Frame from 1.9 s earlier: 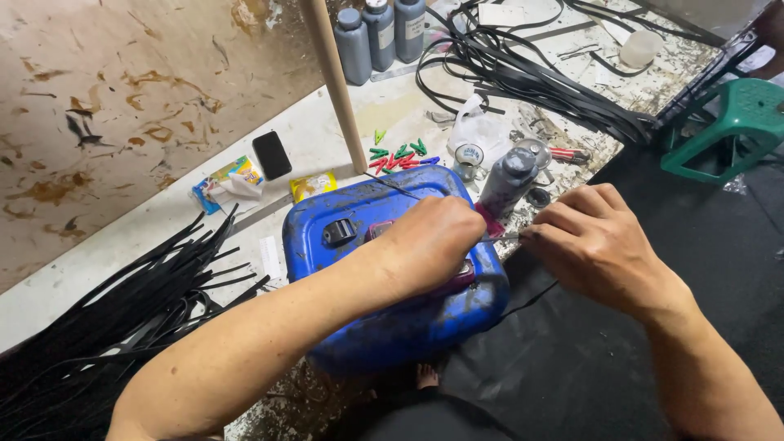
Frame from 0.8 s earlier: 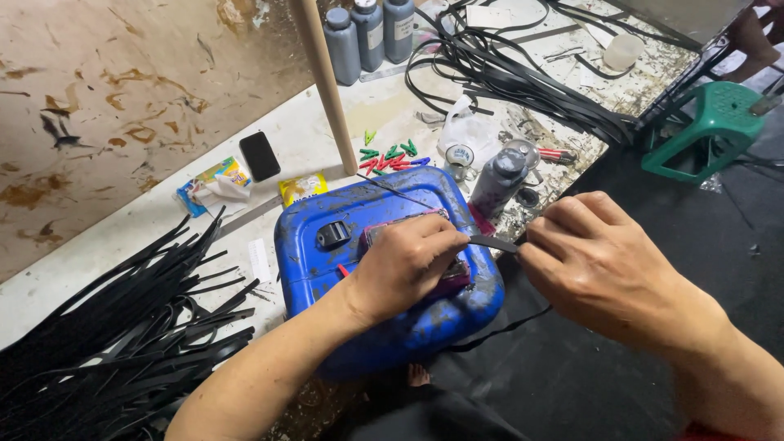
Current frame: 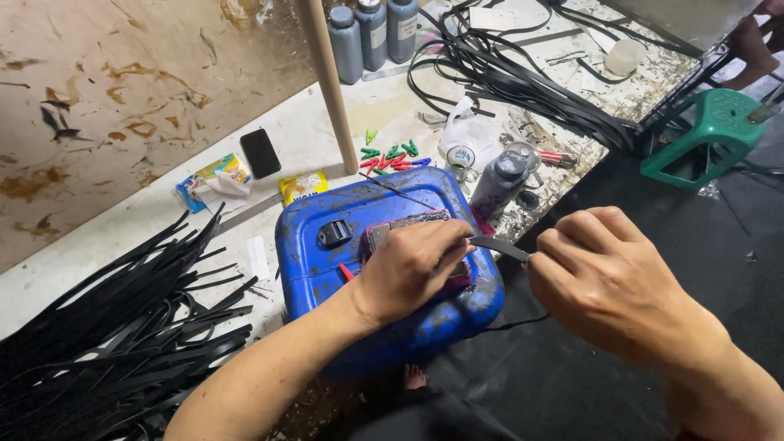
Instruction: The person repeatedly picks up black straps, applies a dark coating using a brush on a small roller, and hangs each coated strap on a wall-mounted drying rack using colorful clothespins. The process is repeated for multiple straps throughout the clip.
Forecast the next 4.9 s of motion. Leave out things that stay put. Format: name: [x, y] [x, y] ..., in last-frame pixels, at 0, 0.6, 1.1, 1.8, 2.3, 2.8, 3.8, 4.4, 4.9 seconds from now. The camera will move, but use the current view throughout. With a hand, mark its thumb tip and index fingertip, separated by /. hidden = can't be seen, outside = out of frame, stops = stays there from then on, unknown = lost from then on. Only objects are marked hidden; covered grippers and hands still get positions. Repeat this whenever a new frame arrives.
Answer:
black strap: [500, 246] [478, 293] [442, 362] [448, 354] [466, 337] [487, 327] [493, 321] [495, 322] [501, 322]
thin applicator stick: [397, 191] [397, 191] [397, 191] [397, 191] [375, 191] [460, 203] [456, 222] [451, 224] [458, 234]
left hand: [467, 246]/[466, 242] [489, 312]/[477, 317] [443, 376]/[442, 394] [456, 373]/[454, 384] [477, 351]/[476, 364] [498, 341]/[497, 357] [504, 336]/[504, 351] [506, 336]/[505, 350] [513, 338]/[510, 349]
right hand: [530, 251]/[558, 280] [513, 323]/[526, 323] [474, 394]/[482, 393] [457, 204]/[458, 195] [398, 200]/[413, 191] [489, 208]/[483, 203] [482, 224]/[474, 220] [476, 231]/[471, 223] [479, 238]/[476, 231]

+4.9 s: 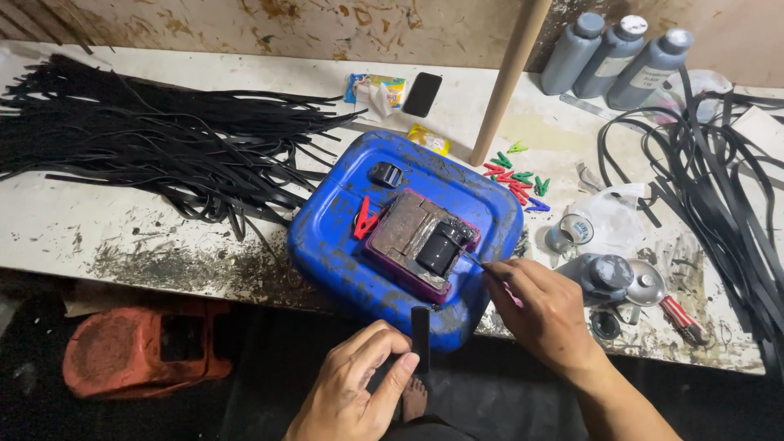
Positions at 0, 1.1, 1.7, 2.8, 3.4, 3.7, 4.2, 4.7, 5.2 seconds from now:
black strap: [420, 339] [418, 340] [416, 344] [403, 343] [335, 354] [253, 377] outside outside outside
thin applicator stick: [468, 255] [470, 258] [514, 248] [463, 168] [452, 197] [452, 197] hidden hidden hidden
left hand: [413, 357]/[406, 366] [411, 355]/[402, 365] [408, 358]/[399, 370] [395, 361]/[387, 371] [333, 369]/[325, 389] [254, 392]/[259, 411] outside outside outside
right hand: [486, 277]/[488, 269] [499, 277]/[493, 269] [525, 267]/[523, 255] [470, 195]/[486, 195] [438, 298]/[456, 306] [311, 412]/[340, 383] [166, 438]/[184, 430] outside outside

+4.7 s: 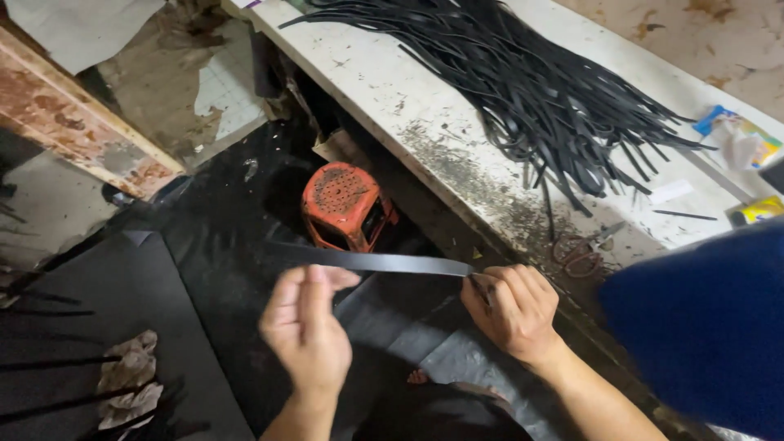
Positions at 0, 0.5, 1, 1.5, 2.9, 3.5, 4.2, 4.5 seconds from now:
black strap: [386, 262] [353, 262] [367, 261] [371, 255] [357, 260] [353, 258] [364, 245] [366, 236]
left hand: [315, 273]/[334, 279] [389, 267]/[393, 279] [341, 271]/[350, 290] [357, 269]/[369, 280] [352, 273]/[367, 280] [341, 280]/[357, 287] [349, 270]/[360, 275] [351, 263]/[362, 268]
right hand: [465, 278]/[481, 286] [399, 268]/[418, 268] [410, 242]/[413, 255] [404, 236]/[405, 250] [380, 246]/[392, 254] [386, 225]/[398, 234] [395, 209]/[407, 222] [392, 211]/[402, 224]

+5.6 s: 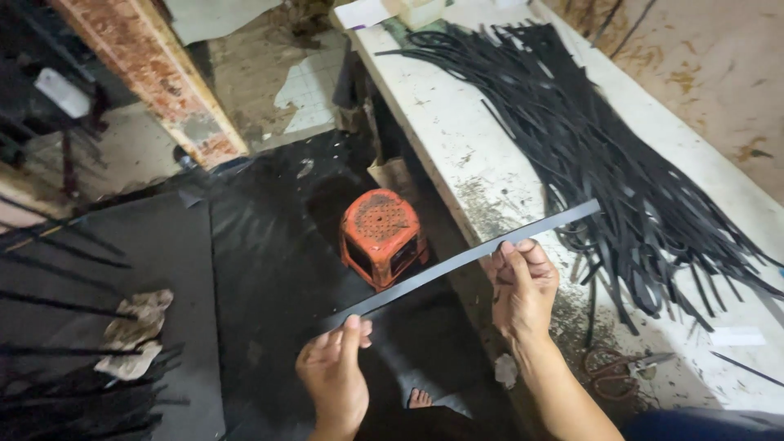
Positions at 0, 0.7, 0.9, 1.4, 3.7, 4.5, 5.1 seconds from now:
black strap: [441, 267] [432, 237] [420, 222] [365, 177] outside outside outside
left hand: [354, 318]/[369, 329] [354, 281]/[365, 289] [353, 259]/[361, 267] [329, 199]/[329, 213] unknown
right hand: [507, 245]/[515, 257] [492, 226]/[504, 236] [474, 214]/[487, 216] [411, 164]/[419, 176] outside outside outside

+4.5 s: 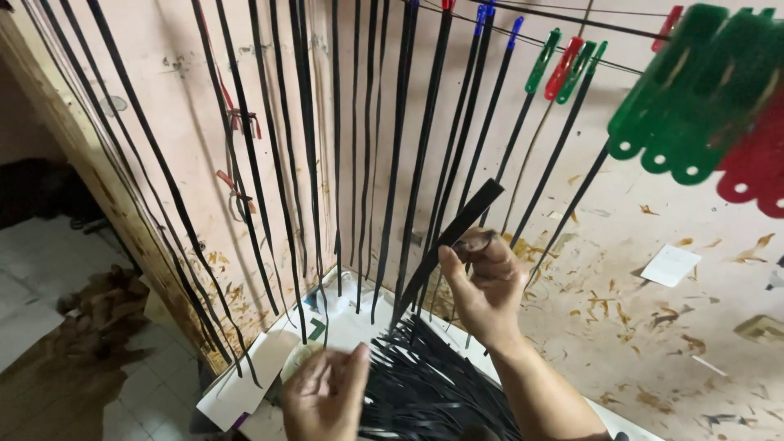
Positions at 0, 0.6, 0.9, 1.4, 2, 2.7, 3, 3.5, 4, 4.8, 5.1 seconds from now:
black strap: [435, 255] [467, 203] [460, 201] [416, 309] [401, 304] [400, 218] [413, 208] [427, 205] [426, 197] [411, 192] [386, 183]
green clothespin: [541, 62] [541, 62] [541, 62] [541, 62] [528, 67] [480, 1] [473, 14] [470, 22] [469, 28] [446, 18] [410, 11]
left hand: [362, 354]/[361, 383] [461, 219]/[455, 225] [447, 222]/[444, 225] [421, 247]/[422, 248] [425, 200]/[423, 195] [431, 127]/[429, 130] [443, 113]/[441, 116] [458, 94]/[455, 103] [458, 84]/[457, 92] [420, 105]/[419, 89] [382, 116]/[391, 109]
right hand: [444, 257]/[454, 261] [450, 256]/[456, 243] [539, 238]/[557, 215] [524, 235]/[522, 244] [517, 70]/[525, 49] outside outside outside [469, 3]/[472, 5] outside outside

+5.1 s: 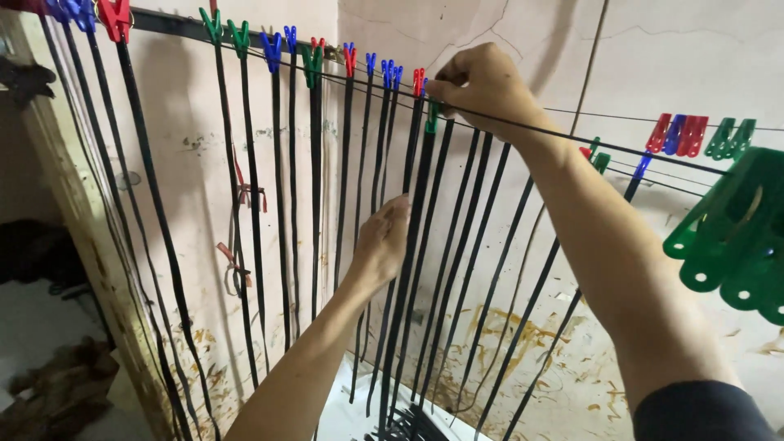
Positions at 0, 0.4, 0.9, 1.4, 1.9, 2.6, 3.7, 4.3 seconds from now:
black strap: [405, 269] [364, 257] [342, 246] [334, 245] [337, 246] [337, 246] hidden hidden
green clothespin: [432, 114] [385, 96] [359, 86] [353, 84] [356, 85] hidden hidden hidden
left hand: [401, 202]/[406, 195] [359, 205]/[365, 204] [334, 213]/[344, 216] [335, 228]/[339, 227] [357, 325]/[360, 302] outside outside outside
right hand: [427, 87]/[434, 97] [370, 69]/[389, 81] [345, 56]/[368, 76] [352, 71]/[369, 51] [389, 257]/[396, 246] outside outside outside

